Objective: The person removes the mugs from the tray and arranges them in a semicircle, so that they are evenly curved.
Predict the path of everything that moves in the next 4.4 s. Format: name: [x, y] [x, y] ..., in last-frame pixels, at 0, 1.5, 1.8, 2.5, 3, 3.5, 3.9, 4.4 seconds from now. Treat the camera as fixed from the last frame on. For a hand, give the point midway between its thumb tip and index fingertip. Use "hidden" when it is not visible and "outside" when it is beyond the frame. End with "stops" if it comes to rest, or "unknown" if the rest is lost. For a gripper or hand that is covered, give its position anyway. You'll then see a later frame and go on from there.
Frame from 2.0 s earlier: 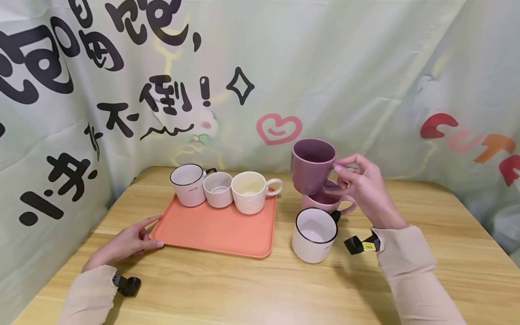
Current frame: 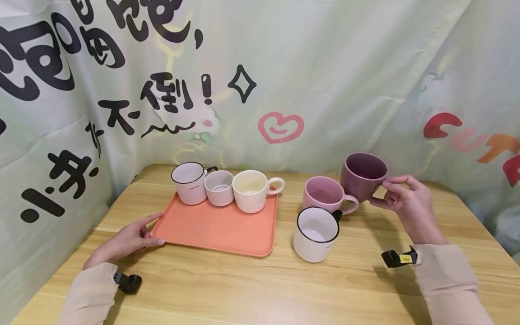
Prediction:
dark purple mug: [362, 177] [356, 187] stops
right hand: [390, 183] [379, 194] [380, 195] [381, 193] [383, 161] [348, 144] [325, 143] [307, 149]

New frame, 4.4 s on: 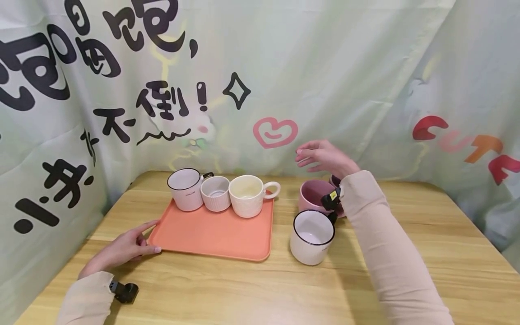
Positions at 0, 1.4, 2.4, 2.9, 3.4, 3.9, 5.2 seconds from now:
cream mug with ring handle: [246, 196] [246, 196] [246, 196] [248, 196] [249, 181] [253, 171] [280, 164]
right hand: [301, 153] [271, 170] [267, 189] [268, 187] [270, 175] [274, 164] [305, 164]

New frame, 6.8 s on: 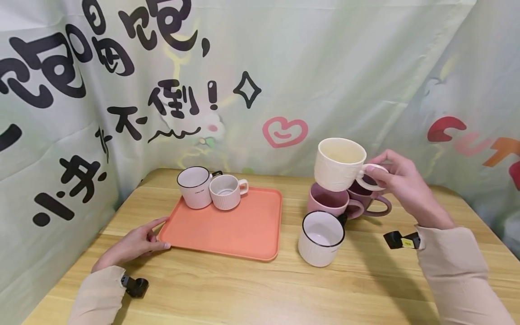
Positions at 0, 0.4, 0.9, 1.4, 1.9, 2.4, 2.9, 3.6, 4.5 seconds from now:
cream mug with ring handle: [339, 164] [350, 163] [368, 161] [385, 164] [398, 167] [406, 173] [412, 173] [409, 183] [396, 199]
right hand: [370, 169] [384, 170] [401, 169] [420, 174] [433, 178] [441, 186] [448, 189] [440, 193] [416, 213]

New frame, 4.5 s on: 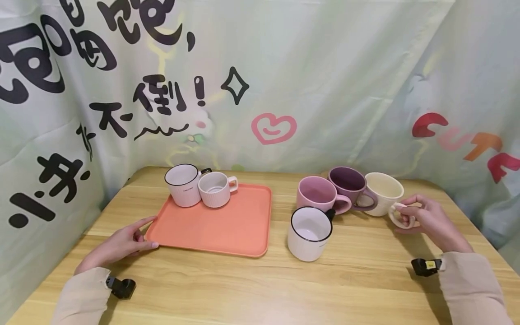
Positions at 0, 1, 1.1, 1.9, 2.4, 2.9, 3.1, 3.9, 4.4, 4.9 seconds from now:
right hand: [402, 208] [404, 214] [403, 214] [416, 190] [404, 165] [377, 152] [368, 148] [320, 139] [290, 143] [268, 151]

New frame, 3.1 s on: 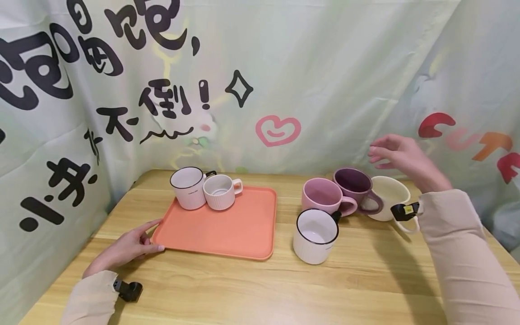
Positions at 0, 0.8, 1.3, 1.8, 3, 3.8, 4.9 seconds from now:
right hand: [374, 149] [325, 140] [294, 144] [272, 153] [244, 169] [237, 178] [234, 194]

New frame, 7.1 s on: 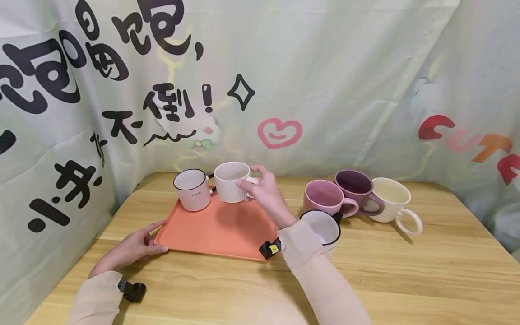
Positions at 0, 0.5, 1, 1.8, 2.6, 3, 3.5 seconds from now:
small white ribbed cup: [232, 182] [246, 178] [262, 174] [295, 175] [330, 174] [343, 177] [364, 182]
right hand: [245, 175] [260, 172] [278, 168] [313, 170] [348, 173] [363, 176] [384, 183]

